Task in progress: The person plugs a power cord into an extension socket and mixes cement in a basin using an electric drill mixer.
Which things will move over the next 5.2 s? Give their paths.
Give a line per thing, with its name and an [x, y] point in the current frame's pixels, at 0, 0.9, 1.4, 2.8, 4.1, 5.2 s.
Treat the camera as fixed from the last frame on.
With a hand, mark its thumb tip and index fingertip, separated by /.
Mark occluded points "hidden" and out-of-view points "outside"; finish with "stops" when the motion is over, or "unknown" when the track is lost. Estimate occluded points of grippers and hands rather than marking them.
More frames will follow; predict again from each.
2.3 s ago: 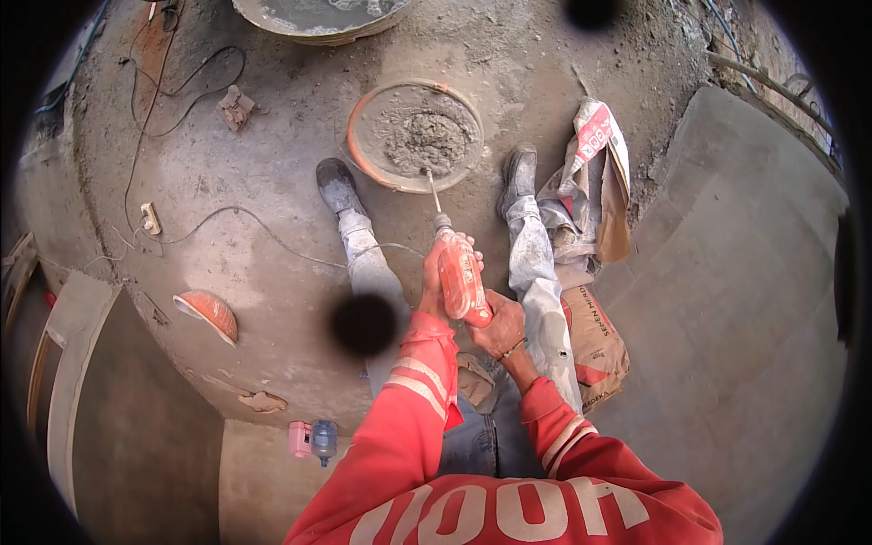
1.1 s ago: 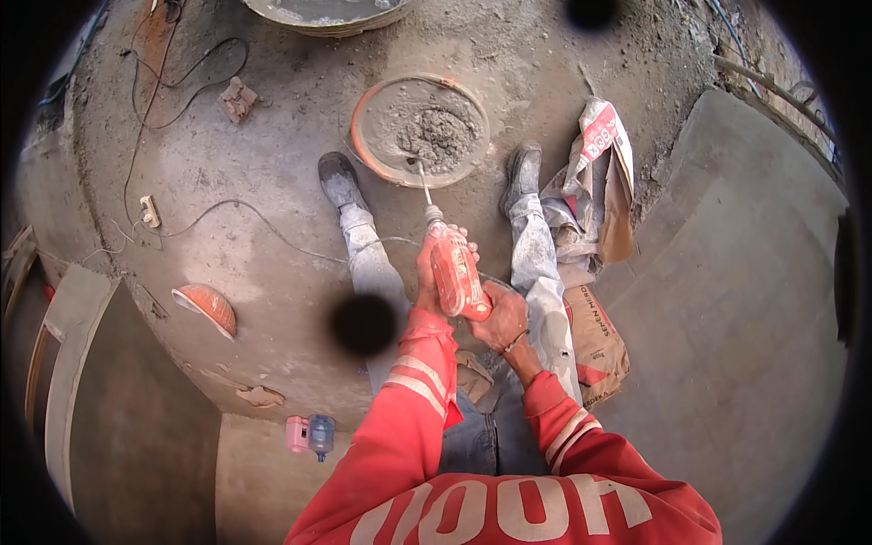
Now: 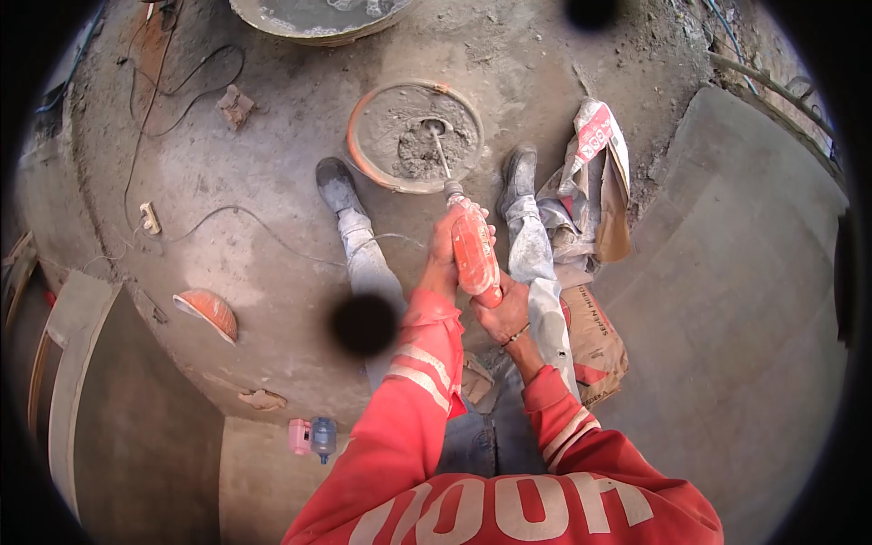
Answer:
orange electric drill mixer: [471, 247] [480, 265] [448, 269] [488, 257] [412, 227] [490, 201]
left hand: [461, 201]/[476, 208] [467, 226]/[481, 231] [431, 231]/[450, 232] [483, 214]/[488, 218] [393, 178]/[414, 185] [468, 152]/[479, 164]
right hand: [473, 293]/[478, 274] [484, 307]/[491, 296] [461, 307]/[473, 301] [484, 300]/[491, 285] [428, 276]/[441, 261] [489, 253]/[500, 257]

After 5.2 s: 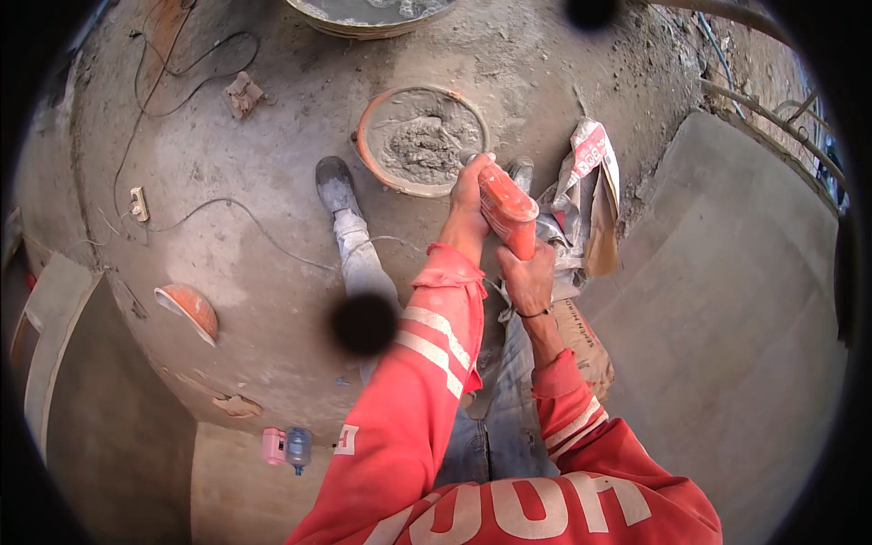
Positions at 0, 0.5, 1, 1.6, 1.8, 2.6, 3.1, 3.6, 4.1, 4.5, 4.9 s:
orange electric drill mixer: [504, 202] [512, 244] [465, 275] [440, 236] [456, 219] [503, 258] [494, 245] [465, 221] [433, 247] [474, 254] [492, 254]
left hand: [485, 154]/[494, 167] [501, 200]/[504, 209] [453, 234]/[468, 238] [424, 192]/[440, 198] [445, 174]/[461, 184] [497, 219]/[504, 226] [481, 206]/[491, 211] [452, 175]/[470, 187] [417, 203]/[437, 209] [464, 211]/[479, 221] [485, 213]/[494, 223]
right hand: [502, 250]/[511, 255] [504, 289]/[509, 293] [473, 318]/[479, 304] [450, 282]/[464, 275] [465, 267]/[476, 256] [503, 303]/[507, 291] [497, 289]/[503, 287] [470, 264]/[482, 261] [441, 291]/[448, 278] [478, 299]/[482, 282] [492, 298]/[496, 283]

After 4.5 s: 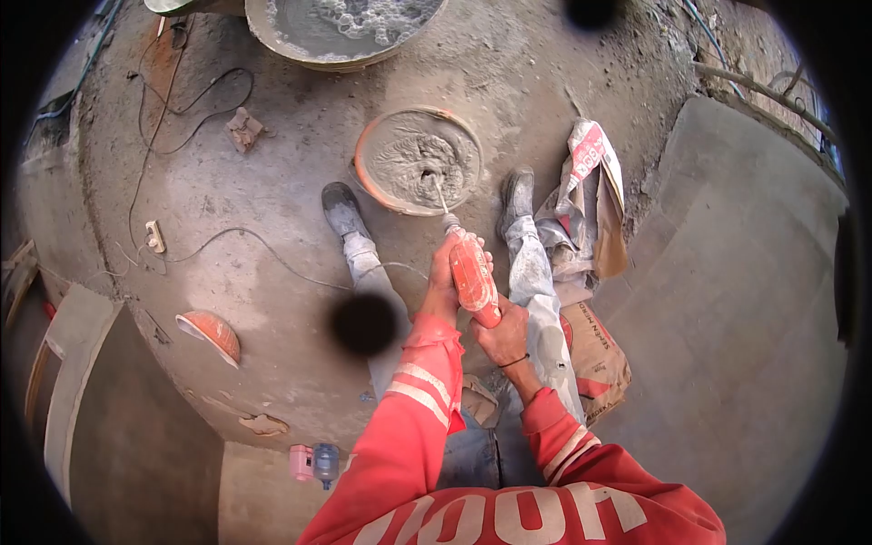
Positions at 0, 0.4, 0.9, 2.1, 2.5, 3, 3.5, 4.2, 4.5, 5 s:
orange electric drill mixer: [470, 271] [489, 269] [487, 276] [477, 273] [499, 272] [511, 275] [520, 277] stops
left hand: [458, 230]/[474, 238] [479, 230]/[490, 238] [476, 236]/[487, 242] [463, 230]/[476, 238] [489, 236]/[485, 243] [504, 237]/[495, 246] [512, 238]/[504, 250] stops
right hand: [476, 315]/[480, 298] [491, 313]/[495, 297] [488, 320]/[493, 303] [482, 317]/[484, 298] [490, 322]/[492, 323] [504, 311]/[500, 309] [513, 310]/[507, 308] [512, 313]/[507, 311] stops

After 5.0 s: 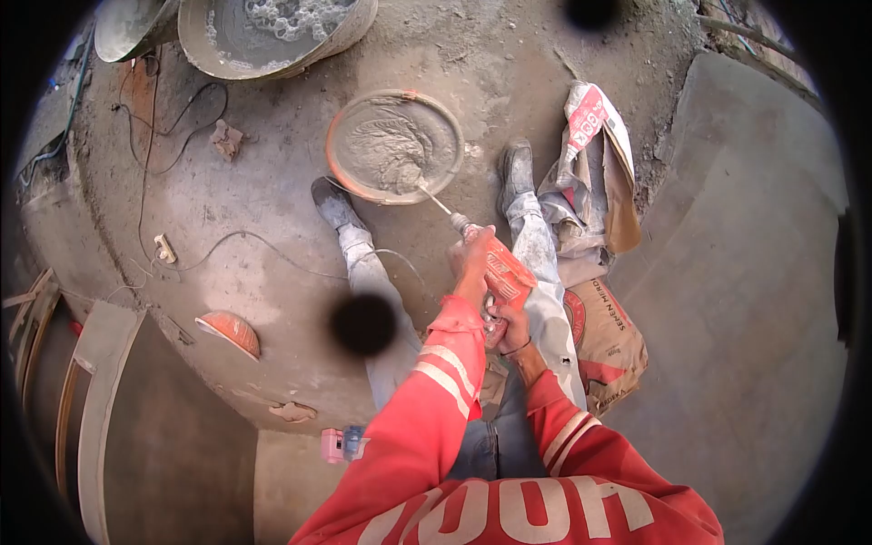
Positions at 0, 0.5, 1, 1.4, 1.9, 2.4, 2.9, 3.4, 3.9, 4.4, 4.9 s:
orange electric drill mixer: [501, 270] [496, 267] [495, 267] [497, 266] [496, 265] [497, 264] [495, 264] [482, 264] [457, 264] [444, 269] [444, 270]
left hand: [489, 227]/[487, 238] [482, 228]/[479, 238] [480, 227]/[480, 238] [481, 226]/[482, 237] [482, 225]/[482, 235] [481, 223]/[482, 236] [477, 223]/[476, 230] [463, 222]/[470, 228] [431, 224]/[449, 227] [414, 229]/[436, 228] [411, 232]/[433, 231]
right hand: [493, 309]/[490, 302] [487, 310]/[484, 294] [486, 312]/[485, 301] [488, 310]/[487, 300] [488, 309]/[488, 296] [489, 310]/[488, 298] [487, 311]/[488, 305] [481, 312]/[486, 310] [470, 315]/[476, 295] [462, 318]/[473, 301] [464, 322]/[468, 297]

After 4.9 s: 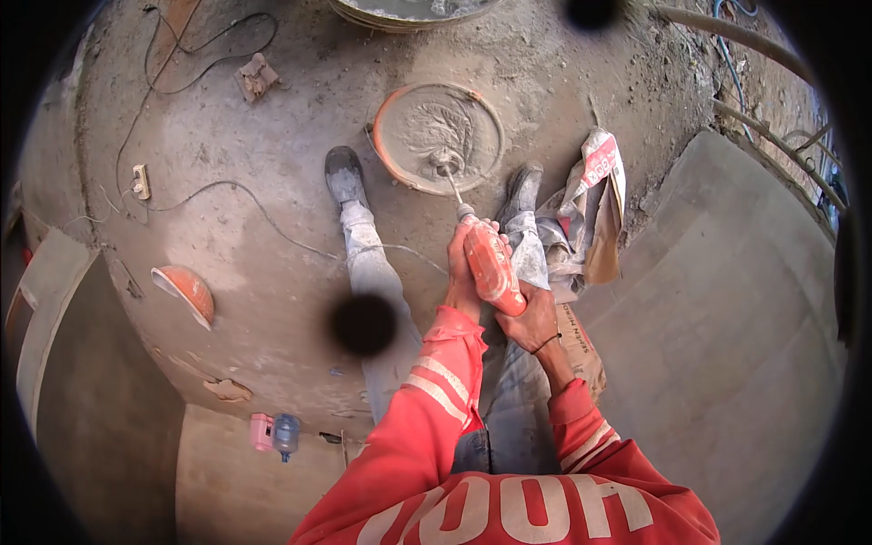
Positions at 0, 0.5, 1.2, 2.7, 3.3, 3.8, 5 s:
orange electric drill mixer: [489, 262] [488, 263] [485, 261] [526, 255] [547, 260] [559, 231] [503, 199]
left hand: [464, 219]/[485, 224] [464, 219]/[482, 224] [465, 220]/[483, 226] [521, 214]/[516, 221] [545, 222]/[535, 228] [551, 186]/[545, 193] [485, 151]/[495, 166]
right hand: [502, 313]/[505, 290] [500, 312]/[502, 290] [495, 312]/[499, 293] [512, 300]/[510, 296] [541, 289]/[535, 287] [555, 265]/[549, 262] [512, 248]/[517, 237]

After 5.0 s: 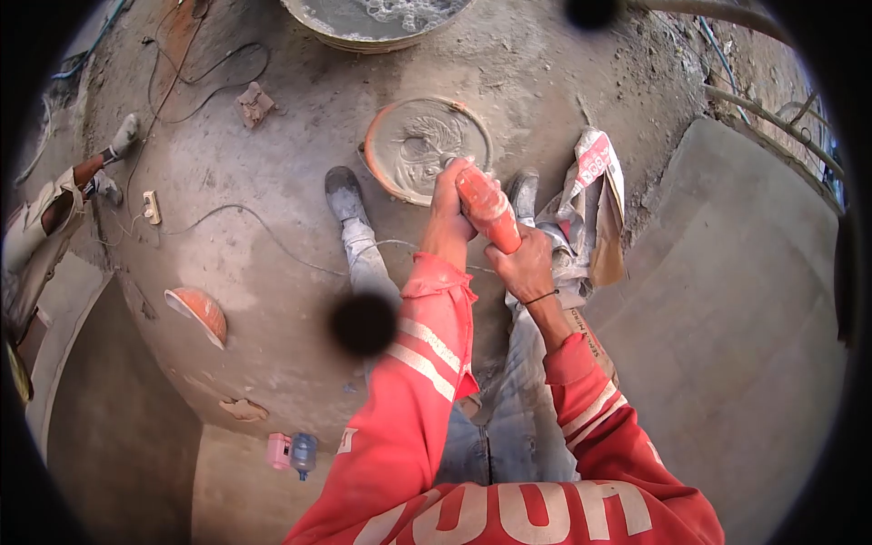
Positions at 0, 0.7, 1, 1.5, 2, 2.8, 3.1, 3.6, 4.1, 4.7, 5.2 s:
orange electric drill mixer: [484, 202] [492, 254] [485, 247] [487, 253] [490, 209] [480, 249] [485, 230] [490, 255] [473, 251] [492, 215] [518, 250]
left hand: [464, 157]/[476, 171] [481, 212]/[487, 222] [475, 203]/[483, 213] [472, 212]/[480, 224] [466, 163]/[477, 177] [471, 207]/[473, 219] [475, 186]/[476, 198] [485, 215]/[488, 226] [464, 209]/[471, 221] [480, 169]/[483, 183] [512, 212]/[506, 218]
right hand: [494, 248]/[500, 237] [497, 302]/[500, 288] [490, 295]/[492, 279] [491, 303]/[495, 289] [501, 254]/[505, 242] [481, 296]/[486, 290] [485, 275]/[492, 275] [490, 306]/[497, 303] [470, 299]/[476, 294] [495, 259]/[499, 248] [509, 297]/[511, 303]

